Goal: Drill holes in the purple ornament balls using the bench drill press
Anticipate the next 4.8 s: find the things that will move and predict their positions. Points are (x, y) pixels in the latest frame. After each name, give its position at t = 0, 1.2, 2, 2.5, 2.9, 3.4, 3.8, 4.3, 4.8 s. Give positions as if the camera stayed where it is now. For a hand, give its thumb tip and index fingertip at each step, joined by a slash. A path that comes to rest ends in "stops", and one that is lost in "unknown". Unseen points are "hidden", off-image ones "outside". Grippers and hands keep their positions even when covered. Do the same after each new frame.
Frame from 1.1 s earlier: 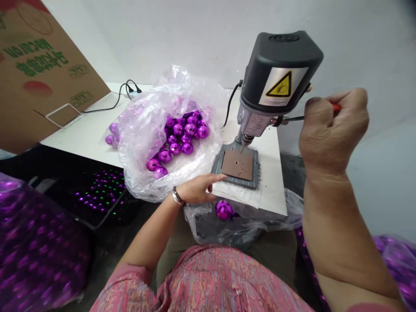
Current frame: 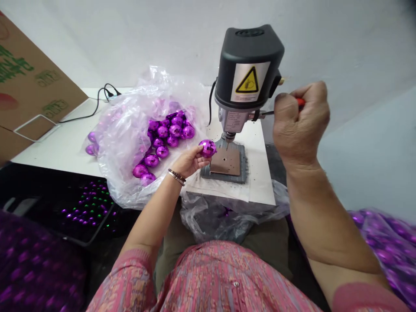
drill press lever with red knob: (297, 103) (296, 104) (297, 103) (297, 101) (291, 70) (289, 70) (289, 71) (301, 95) (280, 138)
purple ornament ball: (207, 148) (222, 155) (225, 155) (219, 155) (215, 154) (222, 154) (228, 156) stops
left hand: (203, 144)/(206, 148) (225, 156)/(223, 153) (226, 159)/(223, 150) (219, 156)/(217, 149) (214, 151)/(214, 149) (224, 155)/(219, 148) (228, 162)/(225, 150) (231, 162)/(227, 151) (230, 162)/(227, 153)
right hand: (280, 95)/(288, 104) (280, 94)/(293, 102) (283, 94)/(294, 104) (283, 90)/(296, 102) (290, 49)/(301, 65) (290, 48)/(303, 65) (289, 46)/(303, 63) (286, 81)/(297, 94) (268, 129)/(272, 134)

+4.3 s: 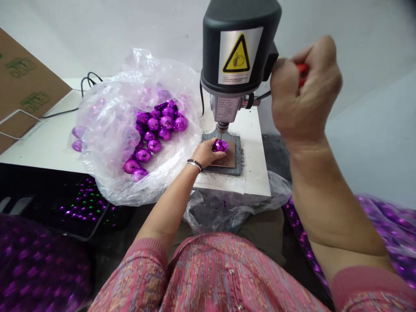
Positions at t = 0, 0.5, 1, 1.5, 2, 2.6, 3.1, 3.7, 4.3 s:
drill press lever with red knob: (299, 75) (275, 126) (270, 133) (269, 137) (296, 75) (304, 68) (291, 41) (289, 39) (290, 99)
purple ornament ball: (220, 147) (221, 147) (220, 148) (221, 148) (216, 199) hidden hidden hidden hidden
purple ornament ball: (154, 146) (154, 146) (154, 146) (154, 146) (154, 146) (163, 139) (211, 145) (218, 147) (220, 147)
left hand: (225, 154)/(221, 143) (225, 154)/(221, 144) (225, 154)/(221, 143) (225, 154)/(221, 143) (208, 191)/(214, 168) (169, 147)/(162, 142) (215, 148)/(213, 144) (221, 153)/(215, 139) (224, 156)/(217, 139)
right hand: (282, 58)/(295, 73) (262, 117)/(266, 122) (261, 127)/(263, 128) (261, 127)/(262, 131) (290, 57)/(300, 74) (288, 56)/(296, 71) (285, 19)/(284, 41) (288, 17)/(298, 40) (276, 84)/(284, 98)

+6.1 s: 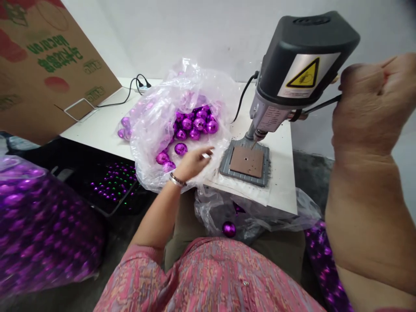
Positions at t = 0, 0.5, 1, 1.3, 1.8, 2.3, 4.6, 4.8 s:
drill press lever with red knob: (364, 89) (374, 84) (358, 61) (362, 58) (361, 58) (377, 63) (374, 79) (378, 76)
purple ornament ball: (181, 149) (193, 146) (241, 154) (243, 152) (246, 152) (249, 154) hidden hidden
left hand: (208, 159)/(213, 151) (199, 146)/(195, 148) (244, 154)/(240, 147) (248, 154)/(243, 148) (248, 159)/(245, 145) (252, 162)/(250, 149) (179, 141)/(174, 137) (171, 134)/(159, 126)
right hand: (360, 72)/(362, 86) (360, 69)/(367, 86) (358, 38)/(348, 62) (362, 36)/(368, 59) (362, 34)/(368, 58) (360, 50)/(378, 66) (358, 65)/(354, 84) (355, 64)/(347, 84)

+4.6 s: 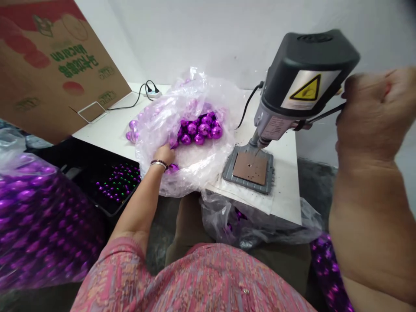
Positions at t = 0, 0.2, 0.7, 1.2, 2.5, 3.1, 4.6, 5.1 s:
drill press lever with red knob: (380, 91) (384, 89) (383, 92) (382, 93) (379, 93) (363, 121) (322, 157) (329, 154)
purple ornament ball: hidden hidden hidden (212, 146) (250, 160) (251, 160) stops
left hand: (184, 145)/(180, 141) (177, 137)/(166, 130) (184, 144)/(173, 138) (217, 151)/(212, 138) (252, 167)/(250, 155) (255, 168)/(252, 158) stops
right hand: (363, 77)/(359, 95) (360, 77)/(353, 96) (361, 74)/(347, 92) (361, 77)/(357, 95) (352, 79)/(373, 95) (341, 106)/(350, 118) (309, 147)/(311, 149) (321, 140)/(319, 145)

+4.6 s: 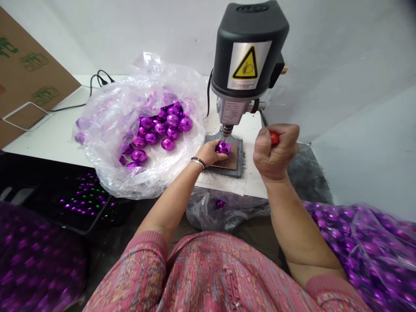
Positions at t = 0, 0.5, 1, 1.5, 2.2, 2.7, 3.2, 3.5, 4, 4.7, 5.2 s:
drill press lever with red knob: (273, 138) (278, 135) (309, 83) (310, 86) (304, 57) (302, 50) (297, 44) (297, 46) (302, 47) (278, 128) (272, 137)
purple ornament ball: (223, 149) (224, 149) (220, 200) hidden hidden hidden hidden hidden hidden hidden hidden
purple ornament ball: (168, 144) (168, 144) (168, 144) (169, 141) (215, 150) (218, 148) (217, 147) (218, 147) (223, 148) stops
left hand: (226, 156)/(224, 147) (227, 157)/(224, 145) (214, 203)/(225, 180) (176, 146)/(170, 142) (218, 155)/(211, 146) (220, 154)/(218, 142) (221, 150)/(218, 146) (222, 152)/(217, 140) (225, 156)/(222, 140) stops
right hand: (261, 130)/(265, 132) (268, 122)/(270, 127) (290, 72)/(299, 86) (290, 76)/(293, 90) (296, 40)/(309, 58) (298, 35)/(309, 54) (297, 27)/(306, 46) (298, 28)/(303, 48) (296, 35)/(307, 49) (266, 118)/(269, 123) (263, 129)/(266, 130)

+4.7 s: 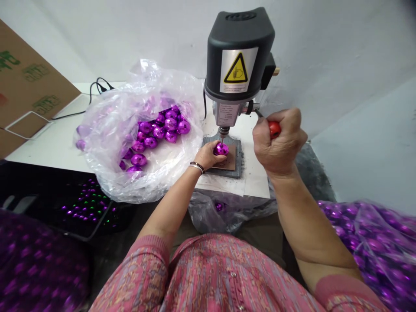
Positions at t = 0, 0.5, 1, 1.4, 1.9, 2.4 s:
drill press lever with red knob: (273, 128) (268, 138) (284, 116) (297, 63) (292, 63) (287, 63)
purple ornament ball: (221, 151) (222, 151) (221, 151) (228, 212) (225, 208) hidden
left hand: (225, 157)/(222, 143) (225, 158)/(221, 143) (225, 157)/(220, 142) (225, 221)/(233, 200) (223, 212)/(226, 202) (195, 160)/(196, 154)
right hand: (260, 120)/(264, 124) (258, 130)/(261, 131) (269, 107)/(272, 114) (284, 56)/(295, 68) unknown

